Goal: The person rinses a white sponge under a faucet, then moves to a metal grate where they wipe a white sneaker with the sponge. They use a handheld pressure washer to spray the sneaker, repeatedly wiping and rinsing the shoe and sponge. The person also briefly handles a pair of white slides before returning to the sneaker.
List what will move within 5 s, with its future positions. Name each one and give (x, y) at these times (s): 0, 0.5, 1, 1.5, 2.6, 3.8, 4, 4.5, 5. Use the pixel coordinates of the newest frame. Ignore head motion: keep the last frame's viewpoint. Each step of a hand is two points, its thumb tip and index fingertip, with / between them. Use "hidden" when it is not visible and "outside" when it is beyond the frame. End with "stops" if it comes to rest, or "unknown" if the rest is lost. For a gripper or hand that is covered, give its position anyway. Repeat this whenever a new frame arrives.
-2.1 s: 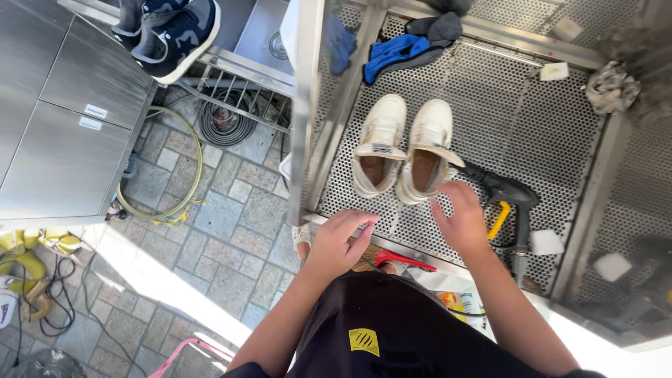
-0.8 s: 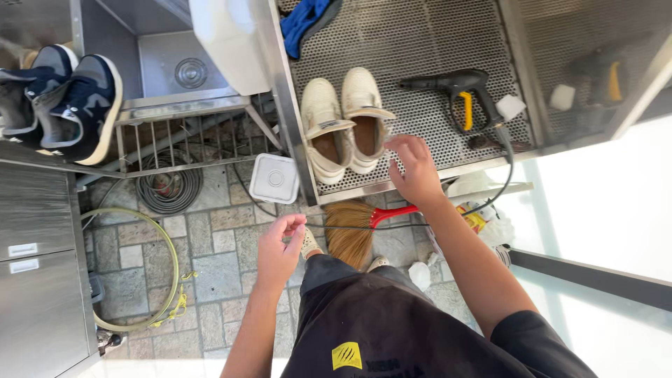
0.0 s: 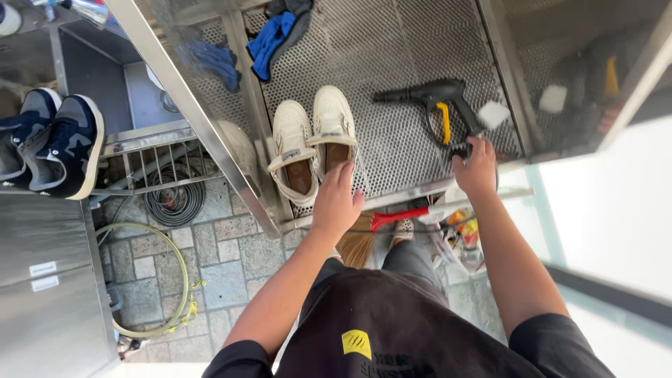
white high-top sneaker: (334, 132) (349, 122) (368, 82) (374, 80) stops
black spray gun with yellow trigger: (436, 93) (452, 85) (572, 53) (491, 135) (470, 153) (465, 148) (464, 149) (462, 144) (458, 142)
left hand: (359, 192)/(350, 167) (363, 153)/(356, 142) (372, 109)/(364, 100) (360, 106)/(364, 104) (352, 108)/(358, 104) (354, 116)/(357, 117) stops
right hand: (459, 161)/(472, 142) (465, 130)/(473, 124) (529, 151)/(504, 151) (470, 206)/(466, 209) (449, 215)/(452, 223) (441, 210)/(451, 221) (438, 208)/(447, 218) (435, 203)/(441, 208) (432, 201)/(440, 208)

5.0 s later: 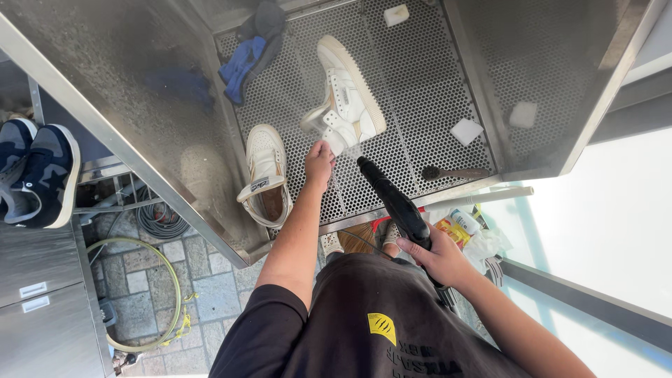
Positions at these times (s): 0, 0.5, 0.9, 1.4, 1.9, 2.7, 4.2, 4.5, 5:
white high-top sneaker: (349, 96) (346, 93) (347, 94) (349, 90) (336, 106) (299, 73) (318, 92) stops
black spray gun with yellow trigger: (403, 211) (398, 208) (398, 205) (443, 171) (433, 197) (441, 182) (440, 163) (435, 161) (418, 175)
left hand: (327, 144)/(331, 141) (325, 145)/(328, 137) (326, 145)/(327, 138) (344, 116)/(337, 108) (325, 130)/(311, 117) (314, 114)/(273, 79) (300, 105)/(292, 98) stops
right hand: (399, 242)/(410, 245) (397, 238)/(410, 244) (397, 235)/(409, 242) (438, 203)/(442, 213) (427, 228)/(433, 230) (438, 220)/(443, 220) (430, 197)/(435, 204) (425, 196)/(431, 203) (412, 205)/(420, 211)

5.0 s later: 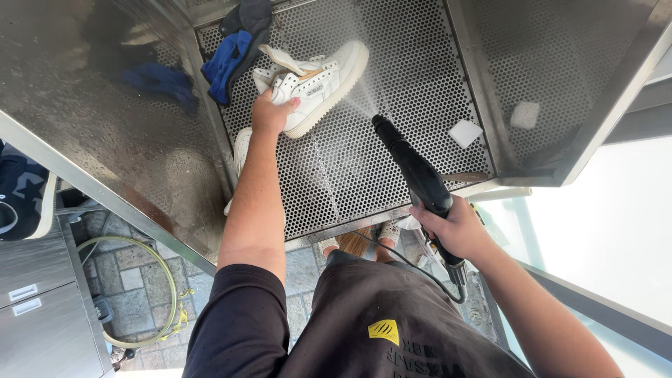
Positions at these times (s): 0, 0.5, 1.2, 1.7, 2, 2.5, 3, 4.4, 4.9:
white high-top sneaker: (315, 87) (315, 89) (316, 89) (316, 89) (316, 89) (316, 90) (316, 87) (320, 90) (333, 100)
black spray gun with yellow trigger: (422, 178) (419, 176) (401, 183) (378, 189) (390, 180) (392, 177) (412, 136) (421, 128) (441, 172)
left hand: (298, 102)/(287, 93) (298, 103)/(287, 94) (298, 103)/(287, 94) (299, 103)/(287, 93) (299, 103)/(287, 94) (299, 104)/(287, 93) (299, 103)/(288, 92) (304, 106)/(290, 96) (322, 136)/(305, 121)
right hand: (415, 210)/(423, 216) (409, 209)/(417, 216) (393, 215)/(402, 219) (376, 220)/(387, 224) (383, 212)/(393, 217) (384, 208)/(391, 214) (403, 171)/(413, 178) (413, 162)/(418, 174) (434, 196)/(433, 197)

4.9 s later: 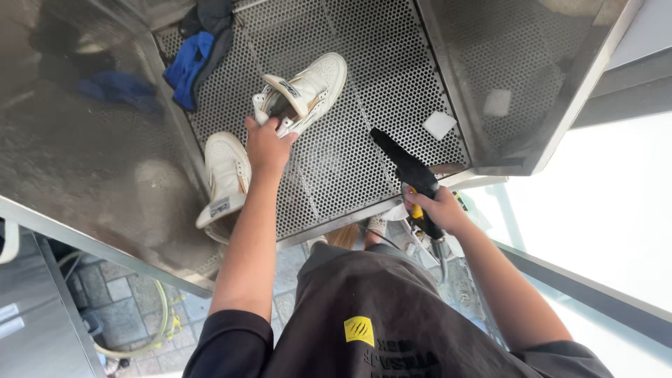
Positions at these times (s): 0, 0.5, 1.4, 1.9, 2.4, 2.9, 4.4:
white high-top sneaker: (304, 97) (307, 106) (310, 106) (313, 109) (302, 116) (301, 115) (308, 101)
black spray gun with yellow trigger: (414, 172) (399, 128) (423, 122) (423, 122) (423, 122) (423, 122) (461, 168)
white square sponge: (439, 125) (439, 125) (455, 103) (347, 97) (348, 100) (336, 109) (378, 78)
left hand: (295, 135)/(277, 119) (322, 147)/(318, 132) (330, 116)/(328, 109) (316, 130)/(289, 115) (304, 128)/(272, 108) (303, 128)/(271, 107) (374, 101)/(366, 68)
right hand: (410, 195)/(408, 195) (396, 146)/(403, 143) (449, 113)/(454, 101) (347, 123)/(341, 100) (349, 118)/(337, 102) (345, 122)/(335, 112) (451, 194)/(451, 195)

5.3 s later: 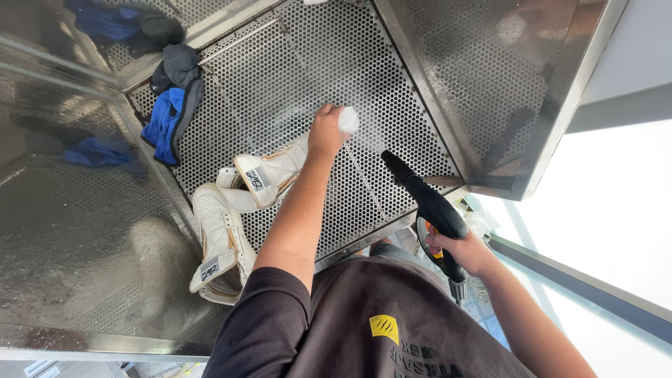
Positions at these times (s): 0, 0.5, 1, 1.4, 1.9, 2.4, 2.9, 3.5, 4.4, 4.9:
white high-top sneaker: (273, 171) (273, 171) (273, 171) (273, 171) (275, 187) (278, 183) (276, 182) (271, 184) (288, 168) (287, 168)
black spray gun with yellow trigger: (435, 206) (439, 206) (434, 140) (415, 110) stops
white square sponge: (348, 120) (348, 119) (341, 126) (348, 175) (343, 148) (315, 169) (306, 160) (297, 176) (281, 192) (279, 188)
left hand: (347, 138)/(342, 108) (348, 138)/(343, 108) (352, 140)/(331, 110) (362, 172)/(349, 171) (288, 192)/(254, 185) (281, 192)/(250, 182) (281, 190)/(250, 179) (276, 186)/(250, 178) (259, 178)/(266, 166) (260, 178)/(268, 169)
right hand: (430, 240)/(432, 237) (435, 241)/(433, 235) (430, 165)/(433, 157) (382, 158)/(387, 138) (341, 149)/(333, 136) (327, 171)/(316, 160) (306, 173)/(297, 160) (292, 175)/(288, 162) (284, 198)/(283, 181) (281, 193)/(278, 178)

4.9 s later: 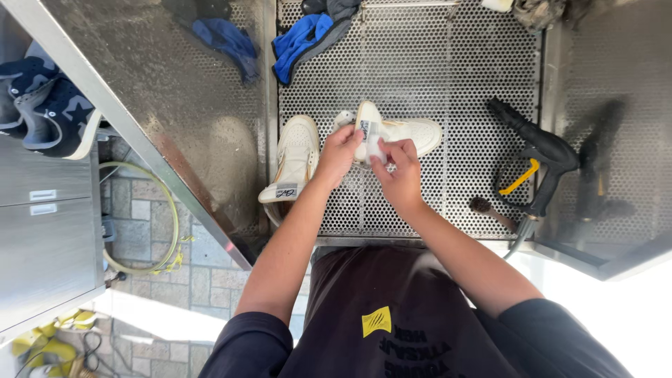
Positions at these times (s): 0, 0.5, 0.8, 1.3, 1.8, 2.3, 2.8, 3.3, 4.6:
white high-top sneaker: (391, 136) (392, 138) (393, 156) (397, 156) (393, 154) (395, 156) (392, 159) (401, 156) (390, 150)
white square sponge: (376, 149) (435, 137) (434, 125) (417, 148) (356, 188) (384, 169) (414, 149) (414, 159) (456, 150)
left hand: (361, 132)/(369, 128) (375, 158)/(373, 152) (377, 144)/(374, 141) (362, 143)/(370, 146) (358, 142)/(363, 144) (363, 143)/(364, 142) (360, 147)/(356, 142) (371, 138)/(372, 149) (409, 131)/(389, 128)
right hand: (375, 155)/(380, 140) (431, 146)/(439, 130) (435, 139)/(440, 125) (412, 161)/(417, 147) (367, 198)/(366, 182) (388, 192)/(387, 183) (419, 163)/(420, 153) (411, 164)/(412, 145) (467, 159)/(470, 141)

